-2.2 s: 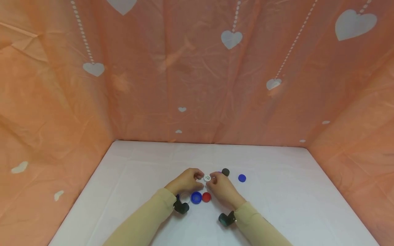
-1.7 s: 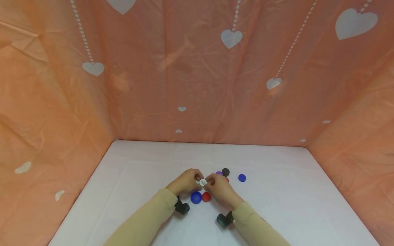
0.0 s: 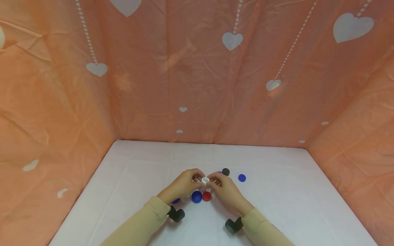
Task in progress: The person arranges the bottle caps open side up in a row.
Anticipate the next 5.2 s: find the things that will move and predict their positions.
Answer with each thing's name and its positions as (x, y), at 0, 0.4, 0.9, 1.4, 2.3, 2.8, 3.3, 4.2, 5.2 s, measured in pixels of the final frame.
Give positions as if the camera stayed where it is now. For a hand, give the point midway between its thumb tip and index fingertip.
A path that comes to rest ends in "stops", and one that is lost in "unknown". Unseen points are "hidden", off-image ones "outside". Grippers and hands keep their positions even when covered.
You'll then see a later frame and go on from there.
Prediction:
small white bottle cap with printed top: (206, 180) (206, 180) (206, 179) (206, 180) (207, 183) (212, 187) (215, 193) (215, 195) (215, 198)
left hand: (202, 182) (202, 180) (201, 180) (201, 180) (202, 181) (209, 191) (211, 199) (210, 199) (219, 186)
right hand: (204, 182) (206, 180) (206, 181) (207, 181) (208, 184) (211, 189) (215, 194) (214, 197) (225, 182)

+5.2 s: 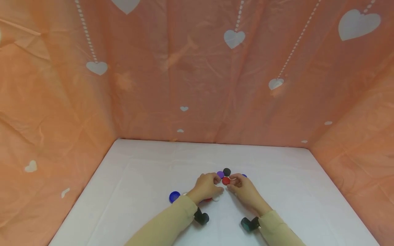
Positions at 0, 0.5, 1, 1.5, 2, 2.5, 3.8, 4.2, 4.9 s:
left hand: (220, 186) (220, 186) (220, 188) (220, 187) (221, 184) (218, 182) (216, 179) stops

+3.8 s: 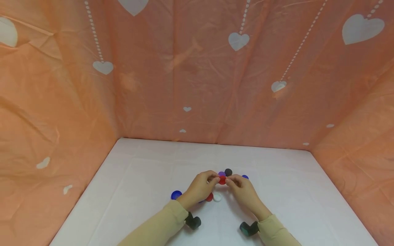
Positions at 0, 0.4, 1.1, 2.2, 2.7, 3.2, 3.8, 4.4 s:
red bottle cap: (222, 180) (222, 180) (222, 181) (226, 186) (226, 194) stops
left hand: (218, 179) (217, 180) (217, 179) (222, 189) (221, 198) stops
right hand: (223, 181) (223, 181) (223, 182) (224, 188) (226, 195) stops

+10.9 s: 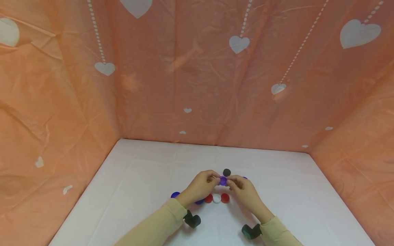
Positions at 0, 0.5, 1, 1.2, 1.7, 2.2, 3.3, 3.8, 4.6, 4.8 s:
purple bottle cap: (223, 181) (224, 182) (227, 184) (230, 187) (233, 193) (233, 196) stops
left hand: (218, 180) (219, 181) (225, 186) (227, 190) (230, 197) (228, 200) (228, 198) (222, 179) stops
right hand: (224, 181) (223, 184) (227, 186) (229, 189) (231, 195) (232, 197) (232, 197) (228, 175) (227, 172) (224, 173)

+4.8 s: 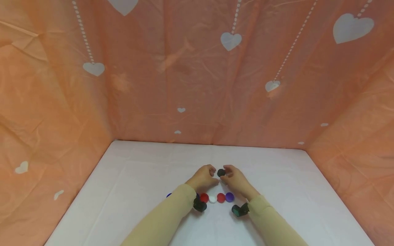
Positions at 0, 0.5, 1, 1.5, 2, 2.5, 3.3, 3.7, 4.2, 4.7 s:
black bottle cap: (221, 173) (217, 175) (218, 171) (221, 176) (220, 176) (220, 175) (221, 178) (221, 179) (223, 183) (233, 190)
left hand: (215, 177) (214, 179) (216, 175) (217, 177) (217, 177) (216, 176) (216, 177) (216, 178) (219, 183) (230, 191)
right hand: (220, 173) (217, 176) (218, 173) (220, 177) (221, 176) (221, 176) (222, 179) (222, 179) (224, 184) (233, 192)

